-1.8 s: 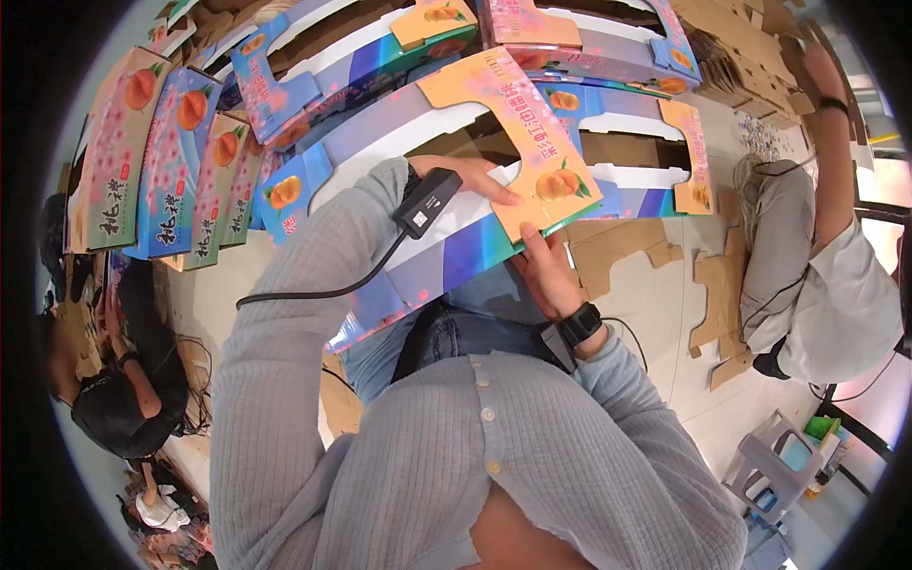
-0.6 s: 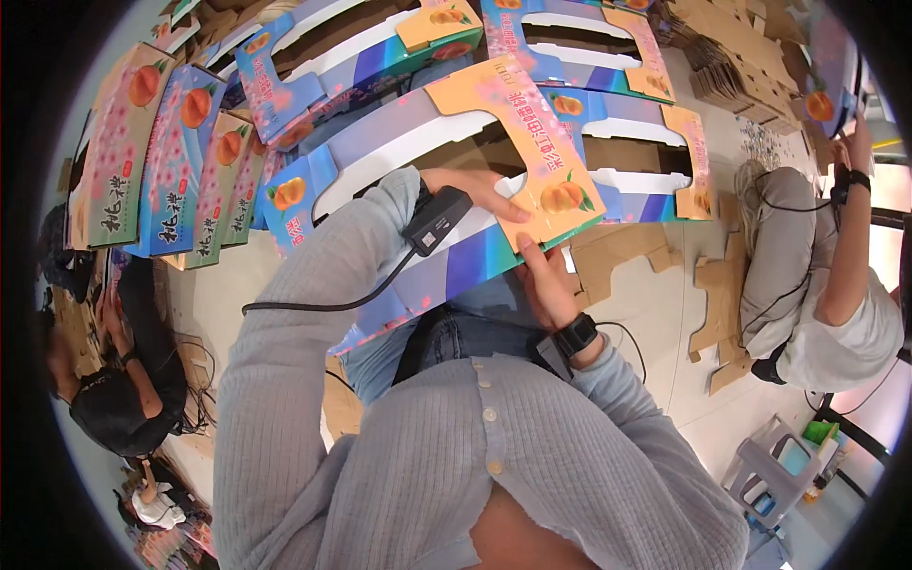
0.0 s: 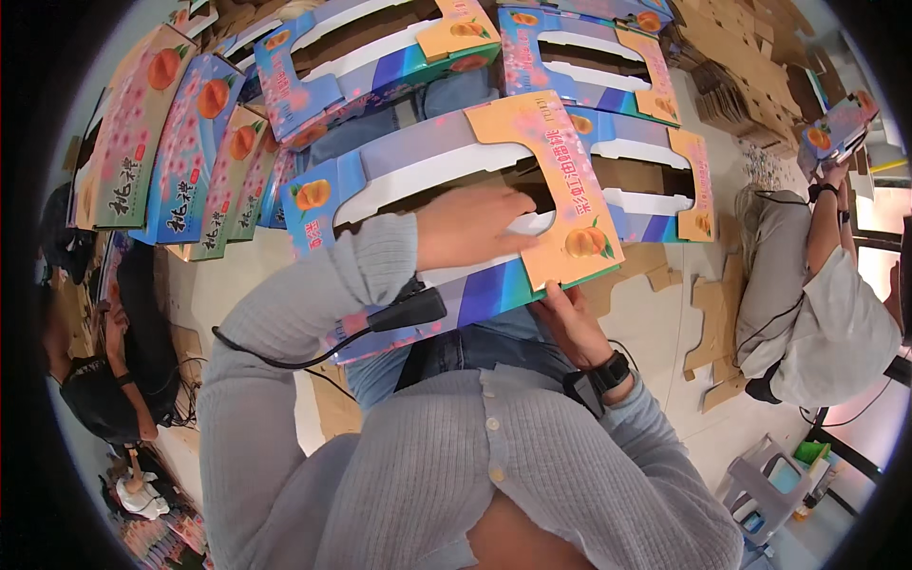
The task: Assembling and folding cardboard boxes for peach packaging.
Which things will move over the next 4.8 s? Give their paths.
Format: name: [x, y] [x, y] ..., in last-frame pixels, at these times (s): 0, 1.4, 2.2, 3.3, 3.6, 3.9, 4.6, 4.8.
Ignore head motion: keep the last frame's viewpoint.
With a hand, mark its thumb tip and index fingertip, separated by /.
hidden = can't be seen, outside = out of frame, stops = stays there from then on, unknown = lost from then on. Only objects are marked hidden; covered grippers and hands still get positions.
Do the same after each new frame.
colorful peach gift box: [453, 217] [623, 94] [609, 57] [600, 44] stops
colorful peach gift box: [125, 131] [125, 131] [125, 131] [151, 137] [242, 149] [334, 191] [426, 226] [427, 220]
left hand: [528, 248]/[522, 213] [352, 199]/[357, 156] [369, 197]/[375, 153] [173, 182]/[181, 75] [379, 262]/[394, 132] [420, 281]/[458, 175] [443, 319]/[449, 247] [442, 317]/[442, 234]
right hand: [551, 281]/[542, 264] [708, 156]/[679, 154] [673, 108]/[658, 119] [457, 152]/[455, 128] [436, 168]/[413, 159] [547, 191]/[518, 182] [564, 233]/[590, 173] [523, 300]/[520, 210]

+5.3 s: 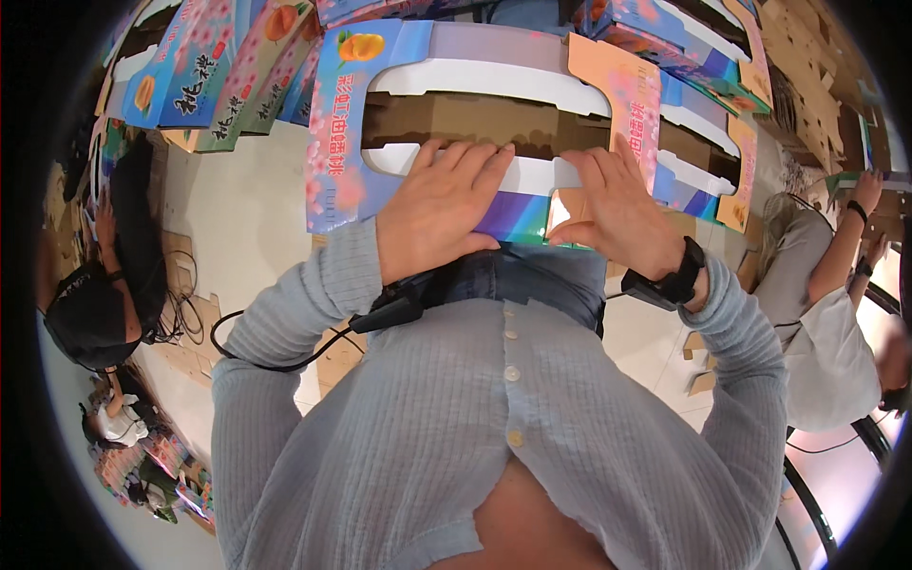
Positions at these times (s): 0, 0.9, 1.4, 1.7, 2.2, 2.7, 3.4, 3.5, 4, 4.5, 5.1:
colorful peach gift box: [484, 131] [482, 160] [489, 155] [493, 154] [494, 158] [486, 160] [486, 163] [489, 166] [479, 159] [487, 164] [503, 146]
left hand: [491, 244]/[510, 151] [547, 135]/[567, 62] [556, 136]/[562, 67] [554, 121]/[579, 54] [540, 110]/[564, 56] [499, 125]/[533, 43] [507, 136]/[529, 60] [513, 142]/[532, 57] [402, 143]/[394, 55] [401, 136]/[403, 64] [433, 116]/[432, 40]
right hand: [557, 241]/[567, 157] [522, 270]/[536, 181] [525, 265]/[543, 178] [492, 263]/[505, 177] [498, 265]/[515, 181] [540, 219]/[544, 142] [564, 95]/[568, 70] [564, 104]/[572, 73] [485, 136]/[491, 64] [442, 134]/[460, 54] [443, 263]/[446, 169]

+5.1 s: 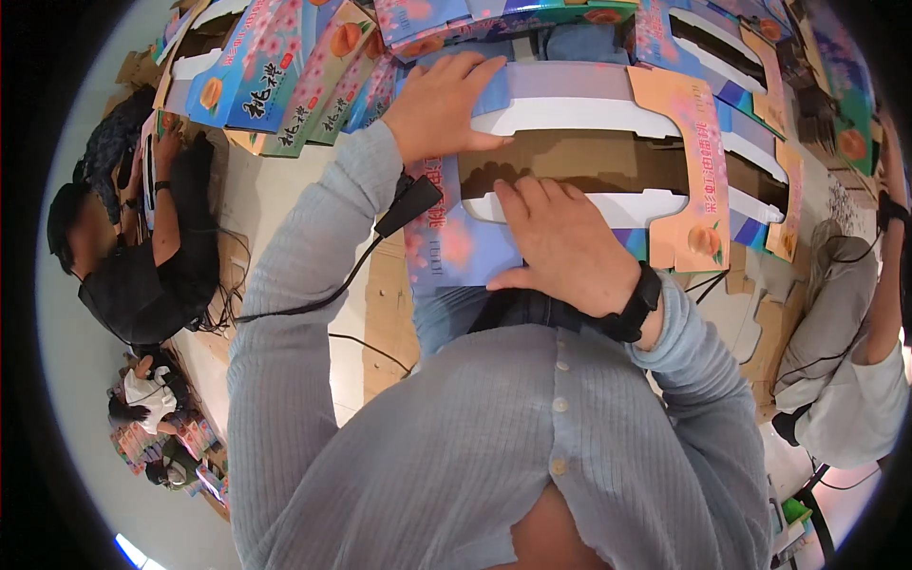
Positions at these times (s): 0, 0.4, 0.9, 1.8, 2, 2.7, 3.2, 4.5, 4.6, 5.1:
colorful peach gift box: [563, 168] [568, 169] [578, 168] [583, 159] [572, 161] [641, 55] [610, 66] [613, 99] [614, 100] [625, 88]
left hand: [495, 136]/[493, 61] [496, 136]/[505, 56] [554, 134]/[573, 61] [640, 216]/[647, 164] [652, 238]/[637, 202] [729, 139]/[730, 97] [741, 165]/[742, 135] [722, 187]/[728, 157] [724, 184]/[729, 159] [734, 167]/[747, 150]
right hand: [502, 279]/[508, 188] [494, 279]/[513, 191] [477, 286]/[487, 205] [604, 310]/[614, 275] [636, 279]/[635, 257] [736, 165]/[759, 125] [757, 182]/[754, 103] [742, 208]/[760, 109] [741, 205]/[759, 109] [752, 188]/[767, 119]

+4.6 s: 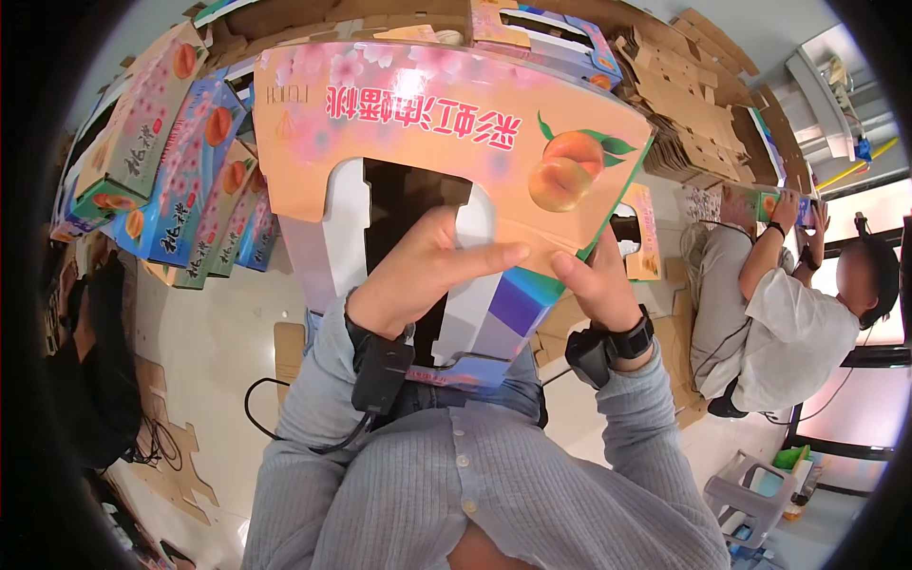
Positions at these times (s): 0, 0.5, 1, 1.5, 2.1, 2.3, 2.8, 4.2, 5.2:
colorful peach gift box: [428, 214] [436, 201] [438, 206] [436, 217] [431, 210] [421, 197] [411, 253] [406, 289] [407, 287]
left hand: [520, 251]/[530, 227] [525, 234]/[543, 214] [533, 243]/[544, 214] [539, 258]/[550, 228] [539, 245]/[543, 209] [536, 213]/[550, 174] [491, 313]/[502, 298] [401, 392]/[379, 314] [405, 386]/[391, 323]
right hand: [542, 260]/[561, 172] [553, 242]/[572, 176] [577, 247]/[576, 196] [573, 249]/[563, 212] [566, 230]/[557, 194] [577, 210]/[555, 177] [511, 369]/[506, 347] [469, 380]/[473, 294] [466, 374]/[467, 309]

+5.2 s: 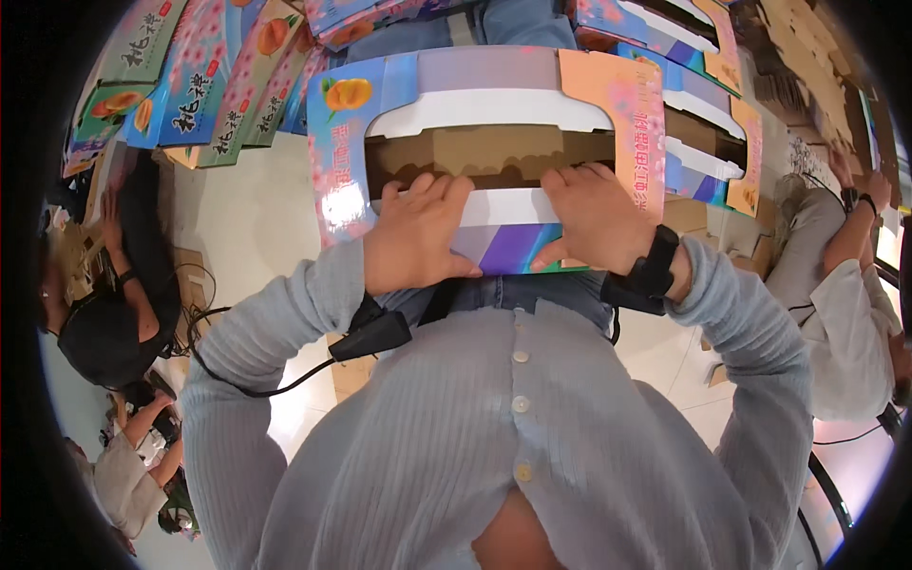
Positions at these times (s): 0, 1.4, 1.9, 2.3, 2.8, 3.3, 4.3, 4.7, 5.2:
colorful peach gift box: [487, 157] [507, 138] [514, 127] [508, 142] [510, 127] [507, 137] [500, 156] [497, 152] [508, 135]
left hand: [468, 273]/[462, 197] [444, 132]/[459, 76] [445, 126]/[462, 80] [446, 125]/[463, 78] [451, 134]/[460, 78] [415, 145]/[399, 59] [417, 291]/[436, 181] [426, 285]/[440, 192] [423, 260]/[428, 172]
right hand: [542, 270]/[555, 193] [537, 112]/[524, 71] [540, 121]/[527, 78] [579, 78]/[564, 47] [551, 132]/[566, 65] [562, 141]/[566, 61] [581, 274]/[567, 174] [568, 266]/[577, 195] [584, 252]/[606, 166]

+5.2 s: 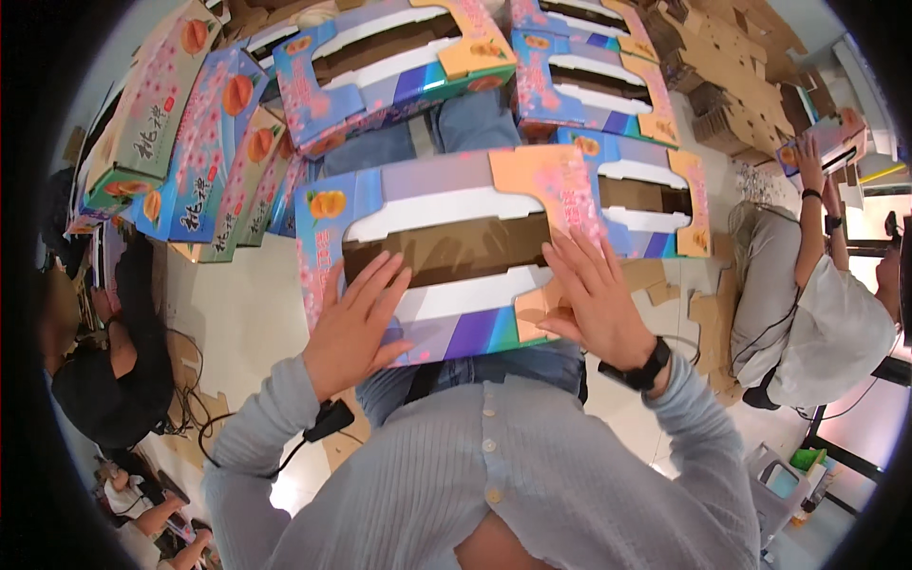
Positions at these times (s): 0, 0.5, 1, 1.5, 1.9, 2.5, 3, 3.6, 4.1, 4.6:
colorful peach gift box: [450, 251] [449, 250] [446, 252] [457, 249] [546, 166] [640, 48] [610, 16] stops
left hand: [404, 348]/[403, 273] [394, 345]/[392, 276] [335, 296]/[301, 252] [332, 299]/[337, 278] [390, 227]/[391, 209] [482, 152]/[472, 143] [427, 201]/[421, 188] [490, 195]/[502, 189] [445, 223]/[457, 209] [274, 132]/[250, 82]
right hand: [542, 326]/[550, 249] [553, 314]/[564, 247] [567, 287]/[589, 229] [597, 296]/[595, 268] [643, 267]/[592, 244] [685, 119]/[654, 116] [648, 49]/[638, 57] [611, 222]/[621, 212] [606, 209]/[622, 211] [573, 173]/[584, 147]

